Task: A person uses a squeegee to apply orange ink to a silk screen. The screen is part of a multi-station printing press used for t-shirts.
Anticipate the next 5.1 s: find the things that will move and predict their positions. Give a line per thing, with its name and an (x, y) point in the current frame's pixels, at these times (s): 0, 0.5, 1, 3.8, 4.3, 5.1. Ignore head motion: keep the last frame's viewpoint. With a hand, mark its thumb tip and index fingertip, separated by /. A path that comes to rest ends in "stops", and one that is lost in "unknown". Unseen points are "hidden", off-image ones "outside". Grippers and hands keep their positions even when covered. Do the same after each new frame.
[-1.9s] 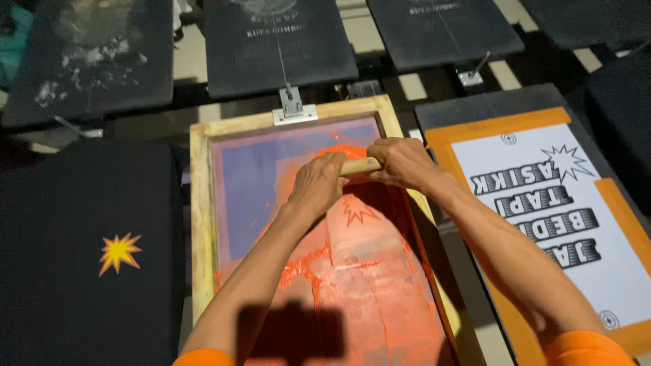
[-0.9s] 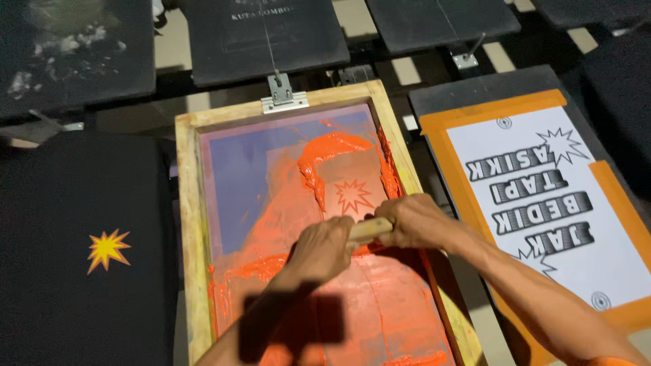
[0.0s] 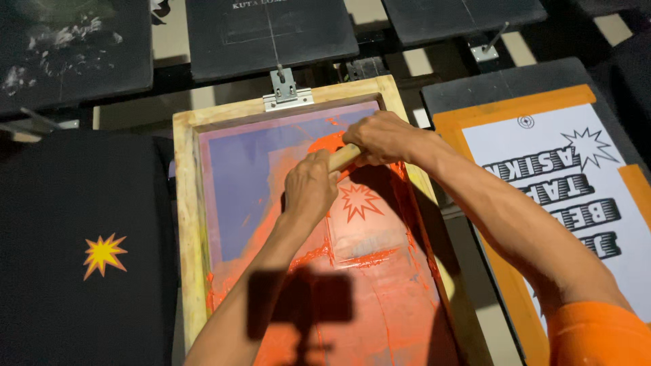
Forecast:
wooden squeegee: (344, 160) (345, 177) (374, 261) (343, 154) (360, 177) outside
left hand: (334, 181)/(328, 171) (332, 195)/(331, 185) (365, 283)/(360, 266) unknown
right hand: (357, 172)/(360, 157) (357, 191)/(365, 174) (390, 277)/(397, 259) (368, 165)/(364, 157) (390, 192)/(376, 180) outside

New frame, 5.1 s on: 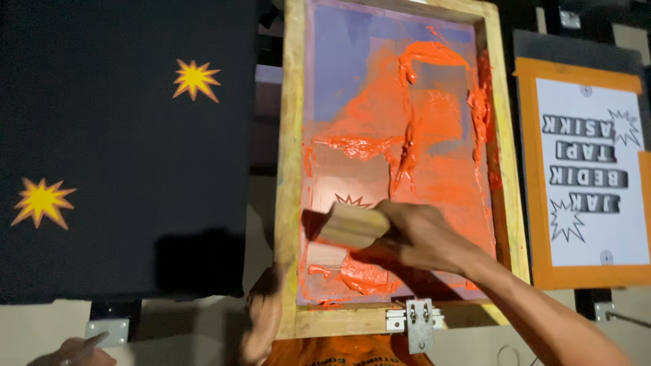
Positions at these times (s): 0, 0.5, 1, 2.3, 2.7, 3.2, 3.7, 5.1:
wooden squeegee: (356, 227) (460, 167) (420, 147) (356, 283) (355, 296) (362, 274) (355, 291) (362, 120)
left hand: (281, 278)/(282, 275) (277, 276)/(287, 283) (282, 276)/(292, 277) (279, 278)/(292, 288) stops
right hand: (377, 257)/(381, 233) (458, 191)/(483, 195) (429, 168)/(445, 161) (375, 309)/(370, 282) (375, 315)/(379, 296) (383, 291)/(381, 274) (373, 309)/(372, 286) (387, 142)/(391, 124)

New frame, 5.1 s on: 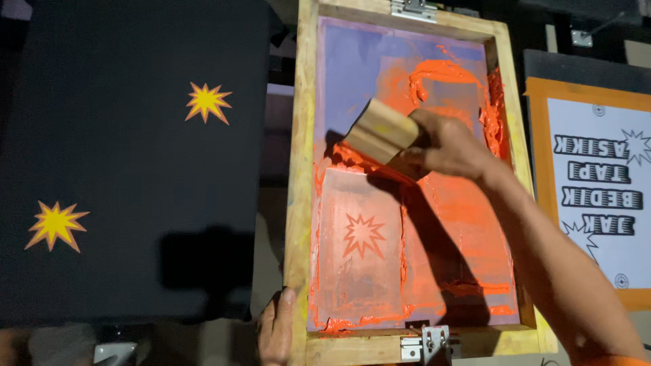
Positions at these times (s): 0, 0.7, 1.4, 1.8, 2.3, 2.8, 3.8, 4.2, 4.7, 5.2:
wooden squeegee: (381, 140) (412, 177) (399, 215) (393, 303) (398, 251) (362, 167) (393, 243) (381, 241) (364, 306) (368, 287)
right hand: (406, 164)/(411, 146) (446, 200)/(445, 190) (425, 242)/(428, 233) (416, 322)/(417, 307) (423, 260)/(406, 251) (397, 181)/(389, 174) (420, 265)/(422, 252) (401, 267)/(406, 251) (389, 325)/(385, 310) (372, 313)/(385, 288)

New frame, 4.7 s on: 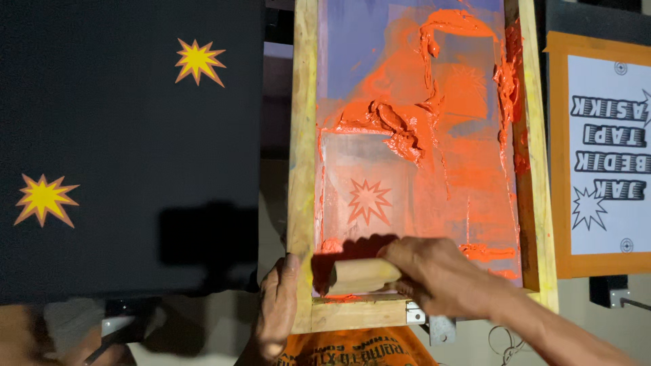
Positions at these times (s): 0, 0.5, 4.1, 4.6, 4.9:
wooden squeegee: (366, 274) (370, 256) (457, 262) (466, 251) hidden
left hand: (292, 266)/(300, 287) (292, 266)/(297, 292) (262, 266)/(264, 253) (273, 138)/(278, 163) (285, 68)/(278, 101)
right hand: (395, 292)/(390, 277) (378, 280)/(391, 255) (525, 108)/(507, 129) (526, 113)/(505, 145) (533, 118)/(505, 149)

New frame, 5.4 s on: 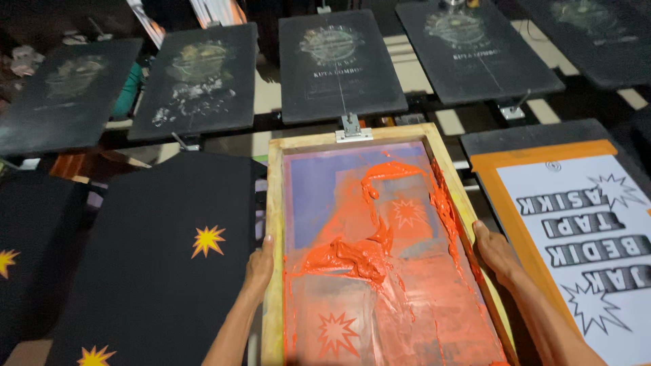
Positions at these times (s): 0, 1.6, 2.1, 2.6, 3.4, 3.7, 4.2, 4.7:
wood-framed silk screen: (374, 259) (325, 224) (278, 276) (277, 269) (270, 259) (269, 255) (268, 253) (268, 241)
right hand: (478, 224)/(474, 249) (444, 205)/(436, 220) (413, 207)/(413, 219) (400, 203)/(408, 216) (396, 200)/(402, 218) stops

